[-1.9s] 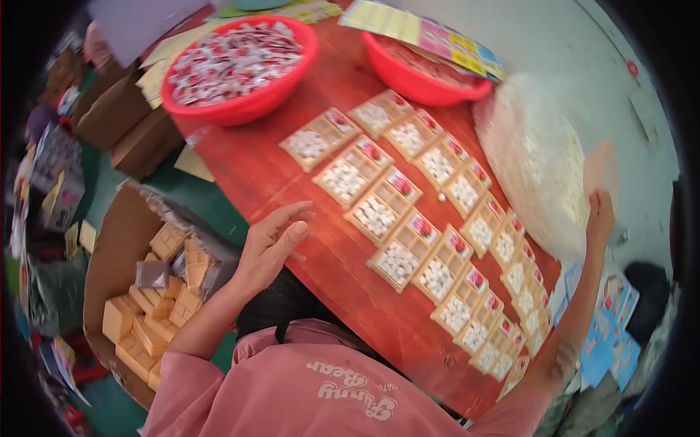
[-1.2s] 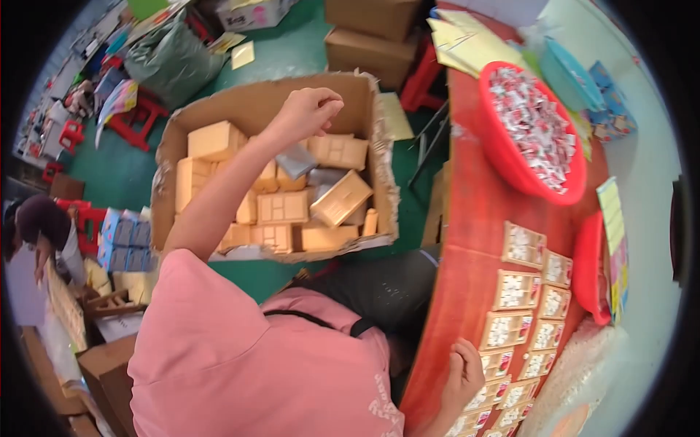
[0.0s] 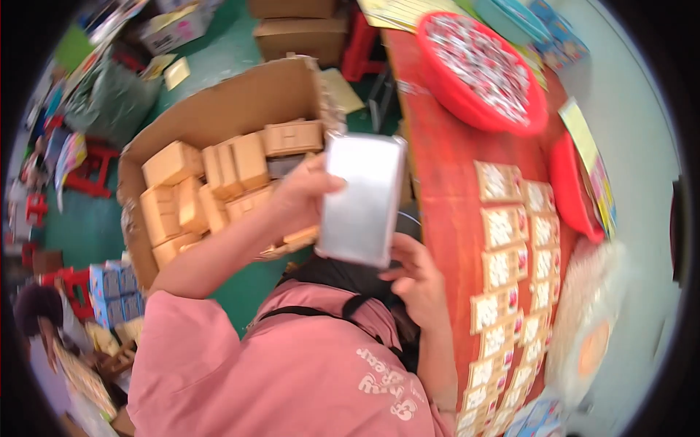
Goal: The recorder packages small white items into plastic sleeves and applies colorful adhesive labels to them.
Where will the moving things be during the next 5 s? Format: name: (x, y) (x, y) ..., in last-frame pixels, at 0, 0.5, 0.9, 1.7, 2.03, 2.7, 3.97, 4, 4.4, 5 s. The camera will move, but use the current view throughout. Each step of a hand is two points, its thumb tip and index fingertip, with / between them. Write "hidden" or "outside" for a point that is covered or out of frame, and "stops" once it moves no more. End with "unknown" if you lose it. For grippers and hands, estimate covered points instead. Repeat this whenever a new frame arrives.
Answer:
stack of clear plastic lids: (361, 200) (430, 242) (454, 259) (452, 152) (473, 163) (460, 159) (473, 219) (473, 220) (473, 230) (474, 200)
clear plastic lid: hidden hidden hidden (507, 174) (498, 182) (488, 179) stops
left hand: (339, 186)/(359, 160) (446, 267)/(441, 250) (455, 262)/(460, 275) (466, 148)/(465, 154) (489, 160)/(480, 159) (474, 155)/(465, 156) (477, 196)/(471, 238) (477, 198)/(470, 240) (478, 211)/(473, 244) (488, 190)/(486, 194)
right hand: (388, 278)/(394, 236) (403, 299)/(431, 275) (446, 279)/(452, 272) (517, 190)/(513, 192) (508, 196)/(501, 199) (488, 171)/(497, 157) (480, 225)/(476, 225) (480, 226)/(476, 226) (484, 236)/(477, 234) (525, 234)/(519, 237)

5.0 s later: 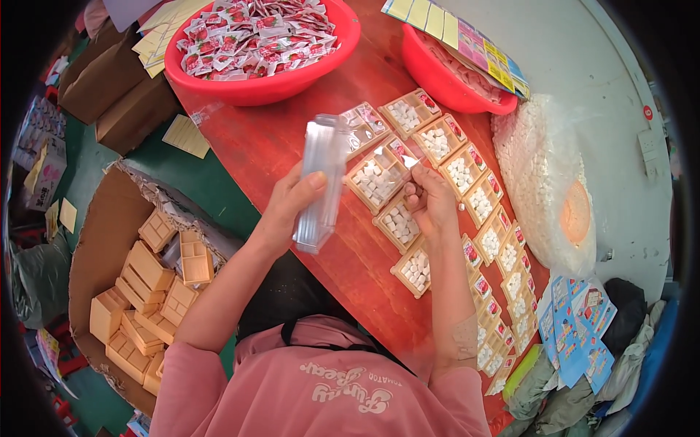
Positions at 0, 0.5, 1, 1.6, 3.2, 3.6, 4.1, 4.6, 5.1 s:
stack of clear plastic lids: (322, 184) (345, 186) (333, 186) (344, 230) (355, 215) (384, 227) (369, 225) (373, 269) (391, 292)
clear plastic lid: hidden hidden hidden hidden (411, 212) (412, 211) (403, 214) (426, 212) (426, 212)
left hand: (316, 174)/(333, 166) (355, 175)/(357, 169) (335, 171)/(344, 173) (339, 219)/(354, 214) (359, 210)/(365, 193) (399, 223)/(394, 202) (379, 219)/(379, 204) (365, 264)/(377, 249) (391, 299)/(403, 278)
right hand: (417, 166)/(412, 172) (416, 158)/(425, 146) (381, 175)/(387, 147) (358, 240)/(357, 232) (443, 211)/(438, 215) (438, 221)/(438, 221) (403, 208)/(418, 177) (379, 287)/(378, 276) (390, 305)/(387, 302)

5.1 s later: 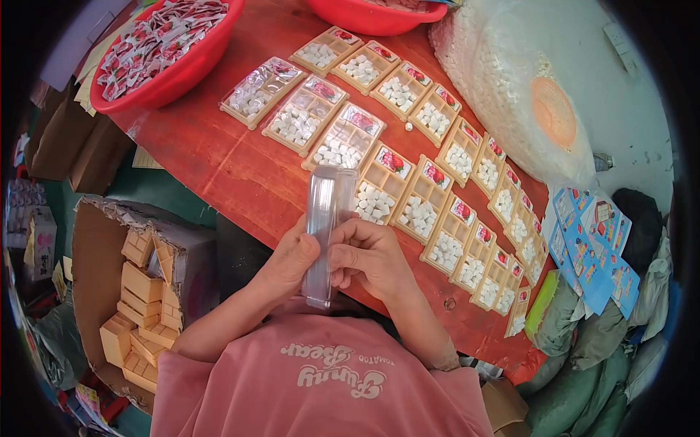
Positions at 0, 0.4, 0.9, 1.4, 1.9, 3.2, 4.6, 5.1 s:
stack of clear plastic lids: (327, 235) (298, 205) (329, 201) (341, 206) (330, 202) (387, 205) (345, 215) (353, 219)
clear plastic lid: hidden (405, 206) (384, 187) (383, 185) (379, 184) (390, 180) stops
left hand: (308, 239)/(347, 218) (307, 210)/(309, 174) (336, 203)/(345, 170) (355, 200)/(355, 174) (318, 192)/(344, 186) (397, 198)/(398, 192) (335, 202)/(357, 199) (344, 200)/(367, 202)
right hand: (331, 250)/(330, 247) (417, 188)/(410, 193) (418, 179)/(412, 183) (402, 175)/(414, 164) (365, 189)/(393, 149) (450, 198)/(444, 208) (414, 136)/(420, 136) (418, 134)/(417, 133)

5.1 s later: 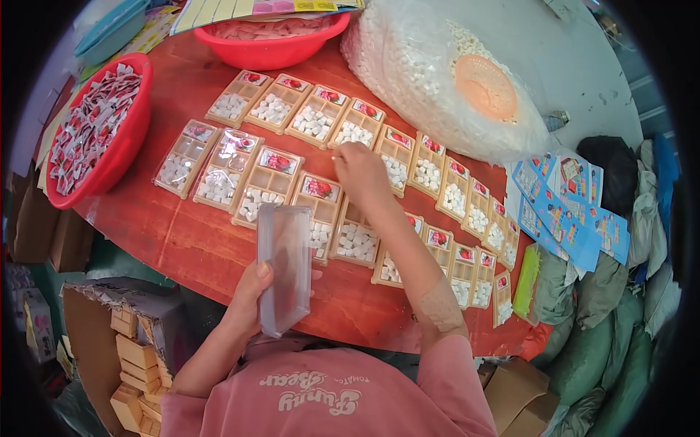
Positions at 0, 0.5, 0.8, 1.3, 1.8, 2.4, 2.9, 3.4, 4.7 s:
stack of clear plastic lids: (284, 268) (306, 266) (340, 265) (371, 286) (365, 270) (365, 269) (379, 271) (405, 288) (406, 267)
clear plastic lid: hidden hidden hidden hidden (407, 252) (404, 247) (424, 242) stops
small white candy: (335, 157) (401, 161) hidden hidden hidden hidden hidden hidden hidden
left hand: (262, 257)/(301, 244) (284, 260)/(321, 243) (329, 266)/(349, 247) (381, 297)/(375, 255) (369, 261)/(372, 243) (370, 259)/(371, 248) (381, 264)/(389, 254) (410, 290)/(412, 272) (408, 254)/(413, 258)
right hand: (345, 157)/(344, 156) (404, 163)/(403, 155) (362, 264)/(361, 253) (379, 297)/(374, 295) (428, 245)/(421, 254) (383, 265)/(404, 231) (407, 269)/(418, 245) (416, 289)/(409, 285) (410, 275)/(438, 245)

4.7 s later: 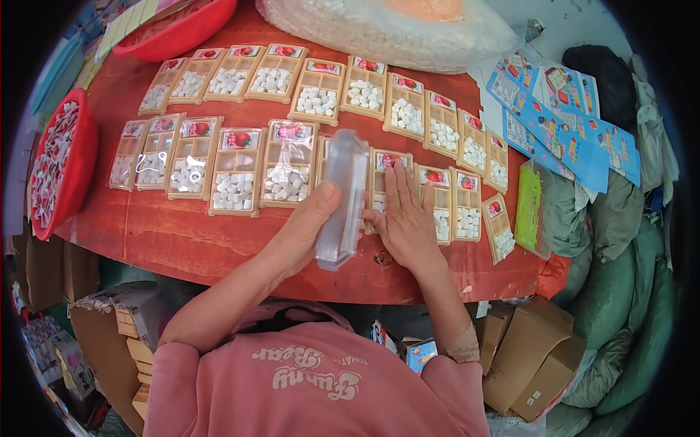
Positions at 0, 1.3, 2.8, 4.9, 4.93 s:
stack of clear plastic lids: (342, 200) (383, 197) (366, 189) (442, 200) (443, 201)
clear plastic lid: (390, 188) (405, 192) stops
clear plastic lid: hidden (439, 216) (430, 197) (464, 198) (464, 198)
left hand: (330, 182)/(359, 189) (382, 178)/(393, 171) (349, 162)/(381, 167) (454, 180)/(457, 194) (452, 180)/(456, 194)
right hand: (367, 211)/(394, 170) (465, 196)/(460, 201) (410, 207)/(429, 177) (458, 214)/(471, 192) (455, 215)/(470, 192)

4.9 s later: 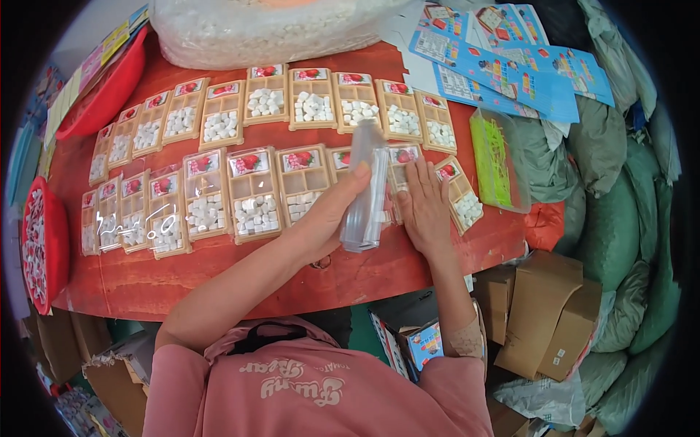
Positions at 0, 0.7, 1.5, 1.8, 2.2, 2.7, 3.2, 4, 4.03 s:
stack of clear plastic lids: (364, 186) (375, 208) (395, 234) (403, 246) (406, 226) (418, 184) (401, 197) (391, 204) (389, 205)
clear plastic lid: hidden hidden hidden hidden (442, 225) (454, 198) (448, 194) stops
left hand: (358, 161)/(384, 173) (365, 185)/(393, 202) (394, 216)/(408, 222) (402, 241)/(418, 229) (419, 221)/(411, 200) (423, 162)/(435, 181) (403, 175)/(414, 187) (382, 186)/(403, 201) (381, 186)/(403, 202)
right hand: (399, 194)/(411, 164) (462, 225)/(481, 205) (434, 245)/(436, 233) (404, 265)/(400, 258) (452, 232)/(447, 238) (477, 197)/(471, 202) (471, 208)/(482, 202) (440, 209)/(452, 185) (441, 209)/(454, 185)

